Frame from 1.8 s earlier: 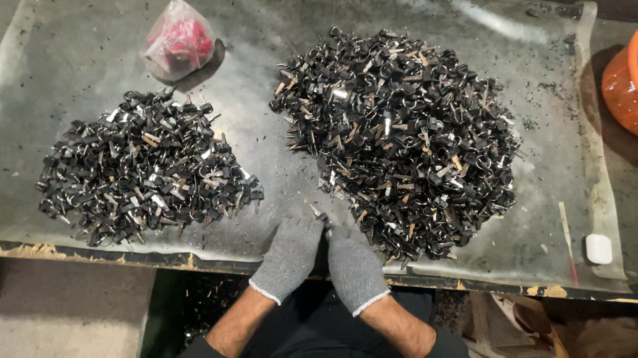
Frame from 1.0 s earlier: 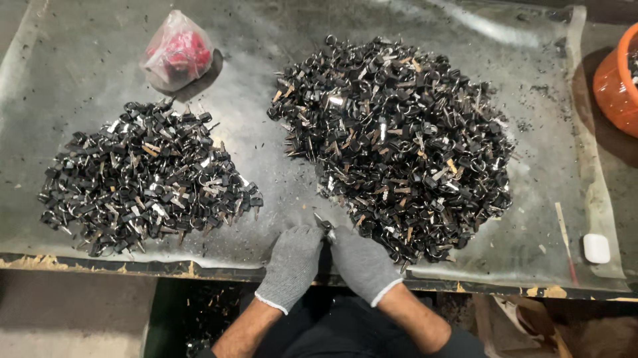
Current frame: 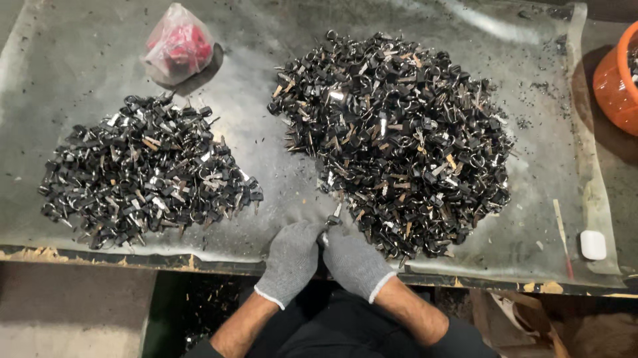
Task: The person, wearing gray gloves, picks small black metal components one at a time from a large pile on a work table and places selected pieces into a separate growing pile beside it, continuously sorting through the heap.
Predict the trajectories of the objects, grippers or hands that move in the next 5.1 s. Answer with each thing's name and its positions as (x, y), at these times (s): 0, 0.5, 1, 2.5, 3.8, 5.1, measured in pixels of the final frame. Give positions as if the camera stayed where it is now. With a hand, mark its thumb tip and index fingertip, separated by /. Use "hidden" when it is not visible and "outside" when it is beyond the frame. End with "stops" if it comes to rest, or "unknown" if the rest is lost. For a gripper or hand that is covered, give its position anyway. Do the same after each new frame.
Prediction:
black-headed keys on a ring: (332, 220) (321, 225) (323, 227) (336, 229) (231, 221) (231, 221)
small metal trimming blade: (325, 239) (340, 240) (328, 244) (336, 243) (342, 250) (335, 240)
left hand: (311, 242)/(321, 228) (320, 244)/(315, 235) (315, 251)/(325, 230) (318, 247)/(325, 236) (330, 242)/(328, 224) (317, 242)/(314, 238)
right hand: (333, 246)/(337, 232) (341, 254)/(351, 229) (326, 251)/(329, 210) (339, 254)/(347, 240) (342, 265)/(351, 235) (335, 250)/(338, 248)

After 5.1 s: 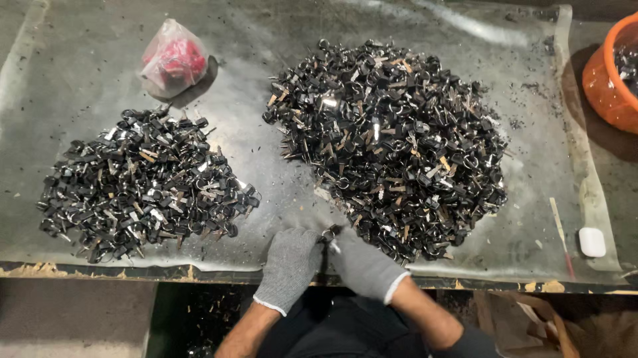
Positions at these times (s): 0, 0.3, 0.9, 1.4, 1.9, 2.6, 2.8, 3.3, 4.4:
black-headed keys on a ring: (330, 234) (332, 232) (330, 237) (325, 229) (327, 229) (324, 243) (325, 243) (325, 228) (319, 223)
left hand: (316, 248)/(314, 244) (318, 249)/(322, 238) (317, 250)/(319, 247) (308, 247)/(306, 221) (312, 254)/(312, 243) (322, 255)/(315, 258) (329, 262)/(317, 260) (321, 246)/(308, 236) (311, 252)/(320, 232)
right hand: (335, 257)/(338, 254) (337, 258)/(344, 246) (338, 252)/(342, 242) (342, 255)/(343, 228) (332, 252)/(337, 235) (335, 253)/(345, 242) (339, 254)/(350, 238) (338, 260)/(346, 243) (334, 262)/(333, 222)

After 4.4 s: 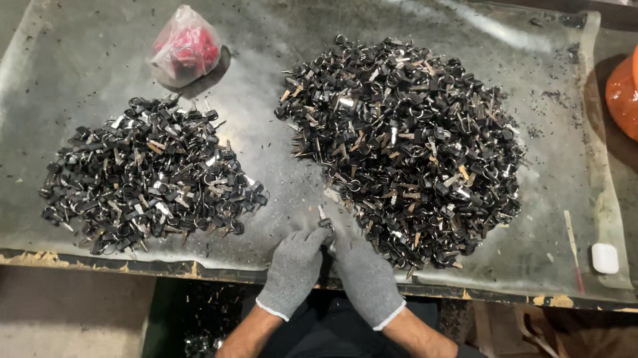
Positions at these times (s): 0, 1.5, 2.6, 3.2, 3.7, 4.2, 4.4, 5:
left hand: (315, 252)/(325, 231) (330, 189)/(320, 171) (320, 245)/(321, 237) (322, 244)/(323, 238) (321, 245)/(324, 238) (323, 248)/(327, 239) (318, 244)/(321, 221) (320, 252)/(317, 245)
right hand: (338, 262)/(339, 222) (340, 249)/(337, 212) (333, 255)/(343, 251) (338, 243)/(350, 243) (344, 253)/(350, 252) (346, 248)/(351, 242) (341, 256)/(345, 222) (345, 264)/(356, 229)

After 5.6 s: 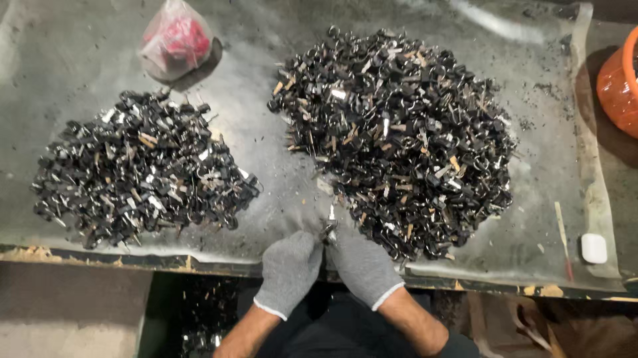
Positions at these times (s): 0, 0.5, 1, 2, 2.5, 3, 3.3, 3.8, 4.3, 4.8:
black-headed keys on a ring: hidden (332, 233) (324, 223) (329, 217) (329, 221) (321, 228) (320, 230) (318, 224) (306, 215) (260, 181)
small metal trimming blade: (332, 236) (323, 254) (328, 226) (333, 234) (340, 224) (328, 244) (331, 238) (334, 239) (329, 241) (334, 244)
left hand: (320, 247)/(317, 246) (327, 234)/(342, 218) (316, 238)/(315, 232) (314, 244)/(318, 227) (314, 246)/(312, 225) (317, 250)/(317, 246) (316, 251)/(316, 247) (314, 244)/(315, 236) (300, 228)/(295, 228) (333, 200)/(334, 194)
right hand: (335, 246)/(343, 235) (327, 269)/(334, 255) (325, 242)/(337, 229) (337, 251)/(345, 221) (333, 234)/(341, 219) (341, 257)/(344, 224) (335, 248)/(347, 205) (329, 253)/(336, 231) (333, 251)/(337, 225) (340, 260)/(345, 248)

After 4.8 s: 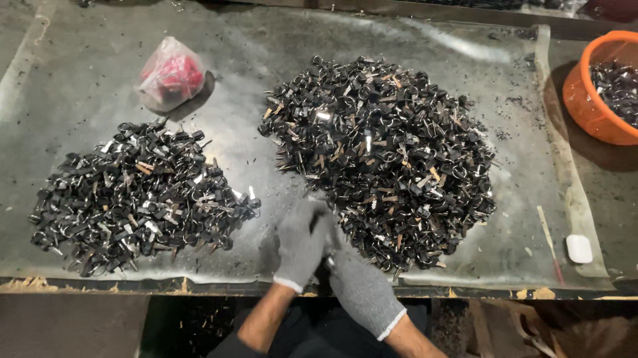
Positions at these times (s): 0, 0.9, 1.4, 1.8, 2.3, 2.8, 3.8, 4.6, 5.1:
small metal trimming blade: (330, 261) (329, 260) (324, 252) (326, 249) (329, 245) (328, 243) (330, 249) (335, 257) (329, 250)
left hand: (326, 216)/(327, 210) (316, 259)/(313, 249) (314, 255)/(314, 251) (312, 257)/(314, 250) (311, 254)/(306, 227) (308, 256)/(309, 230) (318, 262)/(303, 265) (315, 255)/(307, 230) (310, 253)/(311, 245)
right hand: (337, 277)/(341, 264) (328, 268)/(334, 226) (335, 261)/(335, 247) (337, 260)/(338, 224) (331, 263)/(338, 225) (319, 256)/(324, 238) (326, 261)/(338, 247) (336, 274)/(330, 262) (325, 266)/(333, 253)

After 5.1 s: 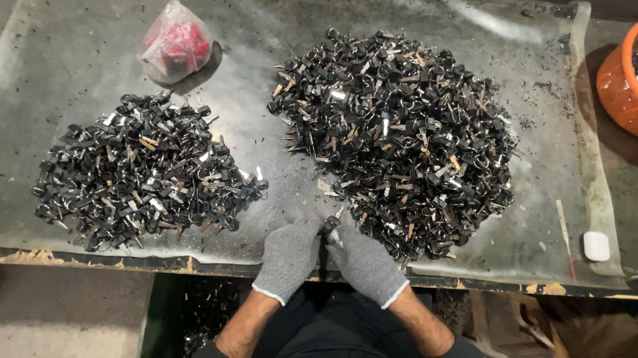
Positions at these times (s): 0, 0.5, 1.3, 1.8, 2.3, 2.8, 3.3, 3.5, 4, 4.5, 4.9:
small metal trimming blade: (335, 235) (330, 234) (331, 236) (334, 233) (337, 230) (328, 242) (331, 241) (334, 242) (337, 252) (333, 246) (338, 232)
left hand: (315, 237)/(317, 229) (313, 242)/(317, 232) (312, 243)/(318, 232) (311, 245)/(317, 227) (316, 245)/(311, 229) (314, 248)/(324, 229) (319, 248)/(321, 237) (290, 218)/(285, 205) (327, 239)/(326, 219) (315, 242)/(321, 217) (311, 243)/(301, 215)
right hand: (331, 251)/(338, 238) (332, 242)/(341, 227) (337, 245)/(343, 238) (340, 248)/(338, 218) (337, 246)/(349, 213) (342, 255)/(339, 231) (337, 249)/(341, 235) (333, 256)/(342, 216) (339, 262)/(345, 239) (332, 262)/(343, 247) (342, 254)/(342, 244)

